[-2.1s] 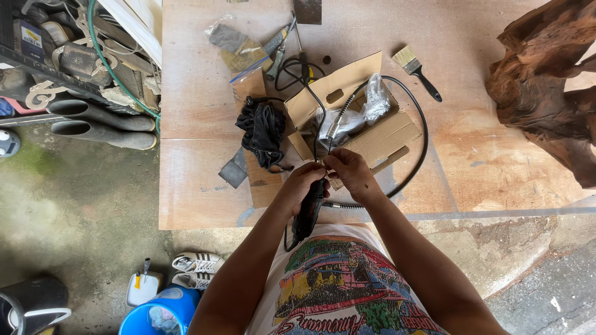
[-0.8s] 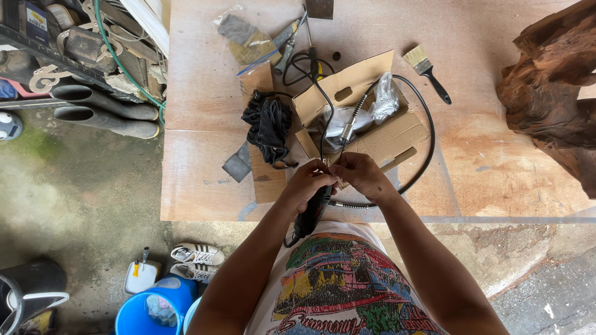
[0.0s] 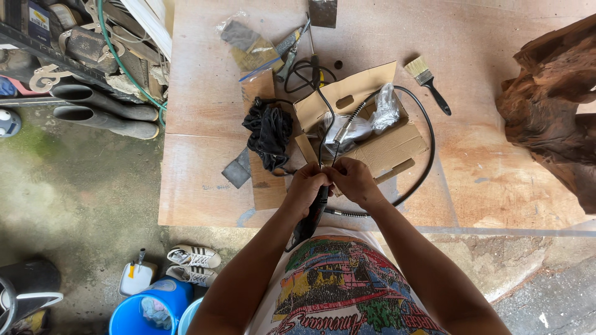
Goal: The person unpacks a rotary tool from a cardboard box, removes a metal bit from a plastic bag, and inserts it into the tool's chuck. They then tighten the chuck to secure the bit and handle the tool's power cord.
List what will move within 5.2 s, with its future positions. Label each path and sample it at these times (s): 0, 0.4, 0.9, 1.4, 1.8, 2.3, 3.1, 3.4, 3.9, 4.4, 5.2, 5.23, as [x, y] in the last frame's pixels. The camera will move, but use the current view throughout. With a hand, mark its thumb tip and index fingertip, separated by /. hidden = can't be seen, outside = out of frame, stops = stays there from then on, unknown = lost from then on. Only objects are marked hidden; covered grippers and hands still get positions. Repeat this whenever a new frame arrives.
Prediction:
black rotary tool: [313, 209] [313, 194] [310, 187] [310, 188] [309, 186] [322, 183] [332, 179] [331, 181] [331, 181] [333, 184] stops
clear plastic bag of bits: [343, 141] hidden hidden hidden [359, 127] [366, 121] [354, 126] [362, 128] [362, 127] [351, 141] [351, 150] [352, 150]
crinkled plastic bag with white contents: [374, 116] [373, 116] [378, 109] [380, 113] [394, 99] stops
left hand: [331, 180]/[325, 180] [319, 155]/[314, 148] [311, 146]/[309, 137] [308, 147]/[306, 140] [311, 145]/[308, 138] [331, 143]/[330, 141] [349, 141]/[342, 137] [349, 143]/[344, 144] [344, 142]/[337, 138] [353, 142]/[349, 146] [342, 151]/[345, 157] [342, 150]/[346, 156]
right hand: [329, 169]/[332, 173] [334, 142]/[331, 134] [383, 113]/[367, 109] [391, 123]/[374, 109] [356, 136]/[354, 131] [376, 108]/[376, 100] [376, 117]/[380, 114] [384, 124]/[381, 121] [382, 128]/[383, 126] [340, 153]/[347, 148] [355, 151]/[360, 147] [355, 152]/[356, 149]

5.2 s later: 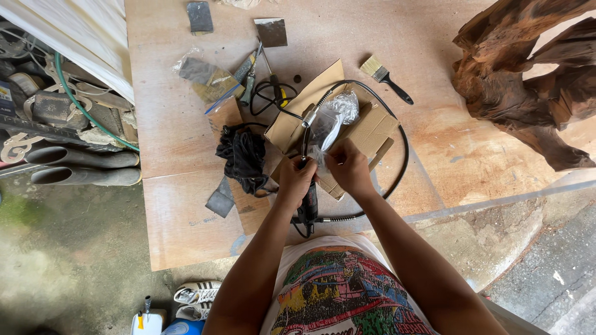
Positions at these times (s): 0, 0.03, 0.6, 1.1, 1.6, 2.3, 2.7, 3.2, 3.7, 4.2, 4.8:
clear plastic bag of bits: [319, 160] [320, 160] [329, 154] [337, 149] [330, 152] [331, 150] [324, 155] stops
left hand: [313, 161]/[318, 167] [313, 160]/[318, 166] [310, 156]/[313, 158] [316, 156]/[315, 145] [308, 163]/[307, 146] [313, 148]/[312, 148] [308, 149]/[309, 150] [305, 152]/[306, 156] [306, 152]/[308, 152] [312, 153]/[303, 148] [301, 151]/[295, 147]
right hand: [325, 160]/[330, 155] [326, 161]/[326, 157] [328, 156]/[331, 167] [339, 156]/[340, 145] [333, 159]/[331, 146] [339, 150]/[333, 151] [322, 158]/[318, 148] [321, 158]/[320, 152] [322, 161]/[320, 152] [319, 160]/[319, 153] [328, 155]/[326, 143]

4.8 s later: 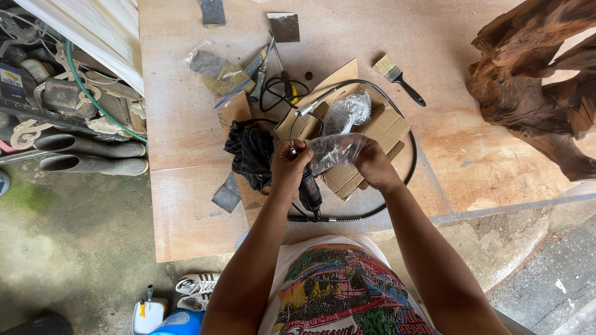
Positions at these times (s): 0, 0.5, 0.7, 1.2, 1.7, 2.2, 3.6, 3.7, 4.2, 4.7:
clear plastic bag of bits: [334, 151] [344, 143] [342, 144] [341, 144] [332, 143] [330, 142] [340, 155] [341, 155] [342, 155] [343, 150]
left hand: [309, 149]/[303, 145] [315, 150]/[314, 143] [325, 161]/[323, 147] [324, 162]/[319, 146] [321, 164]/[313, 144] [318, 163]/[311, 143] [325, 167]/[320, 143] [326, 168]/[320, 143] [327, 165]/[321, 134] [326, 172]/[320, 135]
right hand: [337, 155]/[336, 143] [357, 137]/[356, 132] [350, 140]/[350, 136] [364, 135]/[362, 136] [370, 130]/[371, 133] [376, 133]/[371, 131] [350, 162]/[346, 154] [350, 164]/[346, 156] [350, 166]/[348, 155] [361, 152]/[356, 146]

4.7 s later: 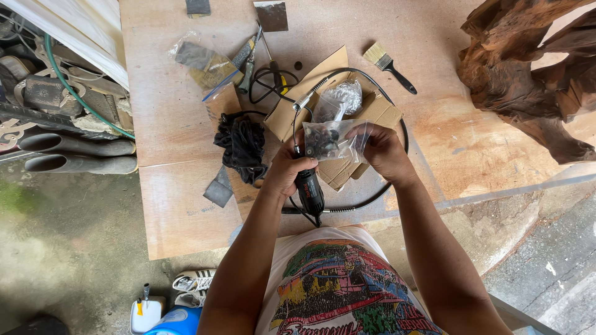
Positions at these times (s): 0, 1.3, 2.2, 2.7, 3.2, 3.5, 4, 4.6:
clear plastic bag of bits: [333, 140] [331, 139] [339, 144] [341, 139] [341, 143] [324, 144] stops
left hand: [318, 163]/[310, 126] [320, 160]/[312, 125] [325, 151]/[319, 147] [322, 150]/[317, 139] [319, 151]/[318, 137] [312, 159]/[310, 161] [303, 147]/[309, 150] [311, 149]/[311, 154]
right hand: [352, 143]/[346, 136] [350, 137]/[347, 132] [342, 150]/[338, 143] [345, 147]/[343, 137] [348, 146]/[347, 142] [338, 151]/[335, 156] [349, 157]/[347, 135] [336, 155]/[332, 151]

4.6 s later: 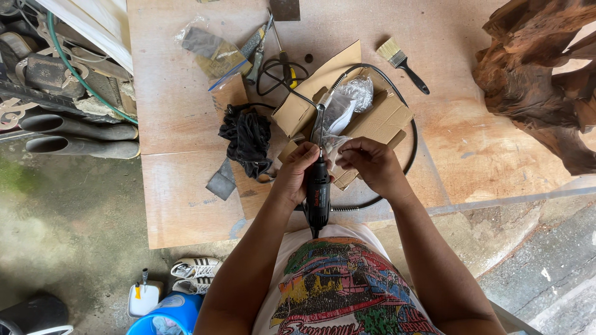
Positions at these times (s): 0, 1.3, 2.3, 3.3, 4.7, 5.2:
black rotary tool: [318, 193] [332, 197] [327, 198] [320, 203] [312, 199] [319, 189]
small metal wrench: [346, 152] [366, 156] [353, 162] [349, 164] [338, 169] [336, 159]
left hand: [321, 148]/[320, 153] [347, 178]/[338, 169] [347, 176]/[338, 168] [344, 179]/[334, 170] [334, 187]/[328, 177] [335, 183]/[324, 171]
right hand: [345, 155]/[341, 151] [366, 161]/[365, 155] [353, 160]/[350, 159] [349, 169]/[350, 161] [336, 165]/[332, 161] [334, 157]/[354, 141]

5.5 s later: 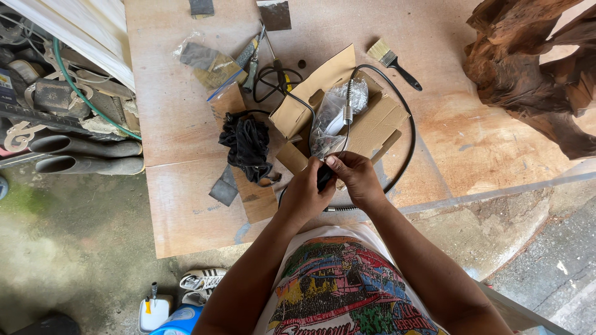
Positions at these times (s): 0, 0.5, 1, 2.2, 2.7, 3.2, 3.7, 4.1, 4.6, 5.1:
black flexible shaft cable: [413, 131] [413, 131] [413, 131] [413, 131] [413, 131] [422, 112] [422, 114] stops
small metal wrench: [330, 160] [323, 158] [324, 151] [340, 136] [364, 129] hidden hidden hidden hidden hidden
left hand: [333, 181]/[324, 170] [332, 178]/[322, 168] [338, 180]/[326, 167] [334, 172]/[322, 161] [334, 167]/[326, 148] [340, 169]/[332, 147] [343, 167]/[336, 145] [344, 162]/[333, 142] [349, 166]/[339, 145] [328, 157]/[322, 136]
right hand: [325, 157]/[324, 157] [319, 155]/[323, 155] [321, 148]/[330, 157] [347, 136]/[338, 142] [377, 123]/[365, 116] [346, 96]/[346, 107] [344, 129]/[344, 132] [374, 115]/[371, 128] [375, 92]/[363, 105] [336, 104]/[331, 109]

